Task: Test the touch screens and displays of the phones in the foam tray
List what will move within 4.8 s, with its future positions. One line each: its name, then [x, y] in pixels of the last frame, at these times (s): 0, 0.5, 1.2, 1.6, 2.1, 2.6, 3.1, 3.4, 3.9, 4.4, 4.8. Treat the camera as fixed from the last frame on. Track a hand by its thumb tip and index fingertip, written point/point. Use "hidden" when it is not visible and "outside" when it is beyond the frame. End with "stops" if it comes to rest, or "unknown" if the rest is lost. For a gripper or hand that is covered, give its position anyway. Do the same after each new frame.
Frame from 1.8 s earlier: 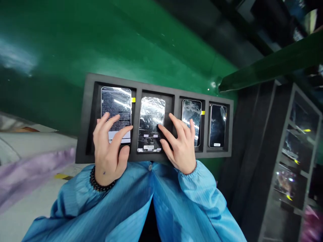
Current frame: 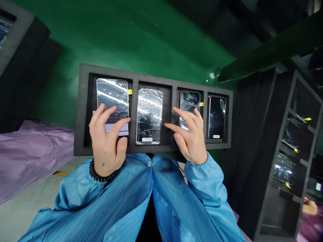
right hand: [175, 132]/[165, 125] [150, 104]/[148, 96] [163, 106]/[161, 97] [162, 121]/[160, 111] [160, 146]/[158, 143] [156, 114]/[151, 109] [139, 120]/[138, 113] [138, 151]/[137, 142] [164, 144]/[159, 144] [161, 147]/[154, 143] [161, 147]/[154, 143]

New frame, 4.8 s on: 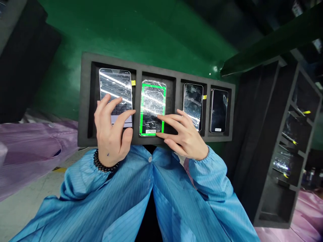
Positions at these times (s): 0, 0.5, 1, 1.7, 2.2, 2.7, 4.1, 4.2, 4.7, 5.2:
right hand: [165, 139]/[157, 136] [170, 130]/[164, 117] [169, 119]/[163, 96] [167, 123]/[161, 100] [146, 143]/[140, 133] [147, 139]/[142, 131] [170, 93]/[167, 86] [169, 91]/[167, 84] [161, 106]/[158, 101] [142, 142]/[141, 133]

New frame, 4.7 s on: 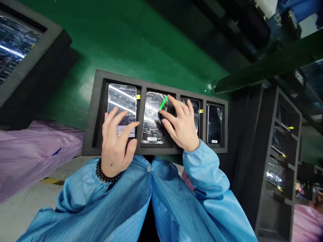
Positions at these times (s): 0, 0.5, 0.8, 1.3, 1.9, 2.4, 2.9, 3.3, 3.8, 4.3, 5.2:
right hand: [162, 119]/[159, 113] [143, 153]/[142, 144] [155, 121]/[151, 115] [151, 109]/[149, 101] [163, 142]/[159, 133] [177, 124]/[169, 122] [166, 115]/[164, 104] [172, 117]/[173, 100] [165, 129]/[160, 123] [149, 151]/[146, 139] [153, 150]/[146, 136]

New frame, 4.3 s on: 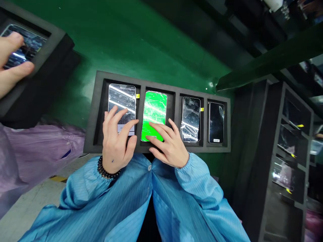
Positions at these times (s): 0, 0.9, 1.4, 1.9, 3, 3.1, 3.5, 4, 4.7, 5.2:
smartphone with clear protective film: [154, 117] [154, 117] [156, 118] hidden [166, 172] [166, 184] [162, 194] [160, 200] [158, 202] [157, 198]
left hand: [133, 135]/[139, 120] [133, 130]/[142, 117] [160, 98]/[158, 99] unknown
right hand: [149, 149]/[145, 138] [152, 148]/[146, 135] [165, 142]/[159, 131] [192, 144]/[184, 134] [196, 173]/[184, 167] [198, 173]/[191, 166] [191, 189]/[190, 198] [186, 174]/[185, 172] outside outside

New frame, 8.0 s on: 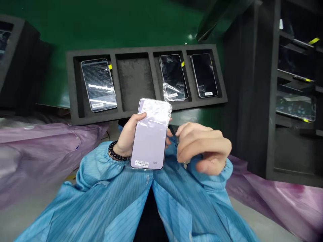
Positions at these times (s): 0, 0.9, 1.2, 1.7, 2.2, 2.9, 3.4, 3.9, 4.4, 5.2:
smartphone with clear protective film: [150, 134] [155, 132] [154, 135] [154, 132] [149, 125] [142, 104] stops
left hand: [148, 113]/[169, 120] [148, 106]/[171, 113] [146, 107]/[172, 125] [142, 104]/[174, 117] [138, 94]/[168, 115] [122, 74]/[160, 89] [124, 72]/[158, 90] [125, 75]/[158, 92] stops
right hand: [172, 155]/[166, 141] [157, 126]/[160, 125] [167, 100]/[168, 107] [178, 94]/[177, 102] unknown

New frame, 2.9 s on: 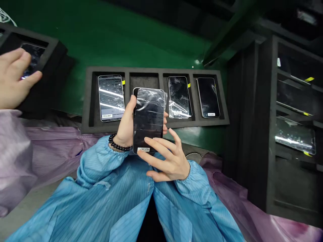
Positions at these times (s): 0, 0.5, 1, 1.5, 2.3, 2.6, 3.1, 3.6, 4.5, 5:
smartphone with clear protective film: [148, 121] [149, 121] [148, 121] [148, 121] [148, 121] [148, 122] [148, 122] [147, 123] [148, 124] [145, 94]
left hand: [134, 93]/[166, 109] [136, 93]/[164, 110] [137, 95]/[164, 111] [137, 94]/[164, 112] [137, 95]/[164, 113] [137, 95]/[164, 112] [138, 95]/[164, 110] [140, 96]/[167, 108] [143, 99]/[168, 112] [141, 68]/[157, 77]
right hand: [142, 172]/[140, 153] [144, 164]/[139, 148] [147, 165]/[138, 148] [148, 165]/[140, 147] [146, 165]/[140, 147] [150, 167]/[140, 149] [147, 167]/[141, 147] [159, 151]/[158, 126] [162, 124]/[176, 101] [224, 115]/[237, 103]

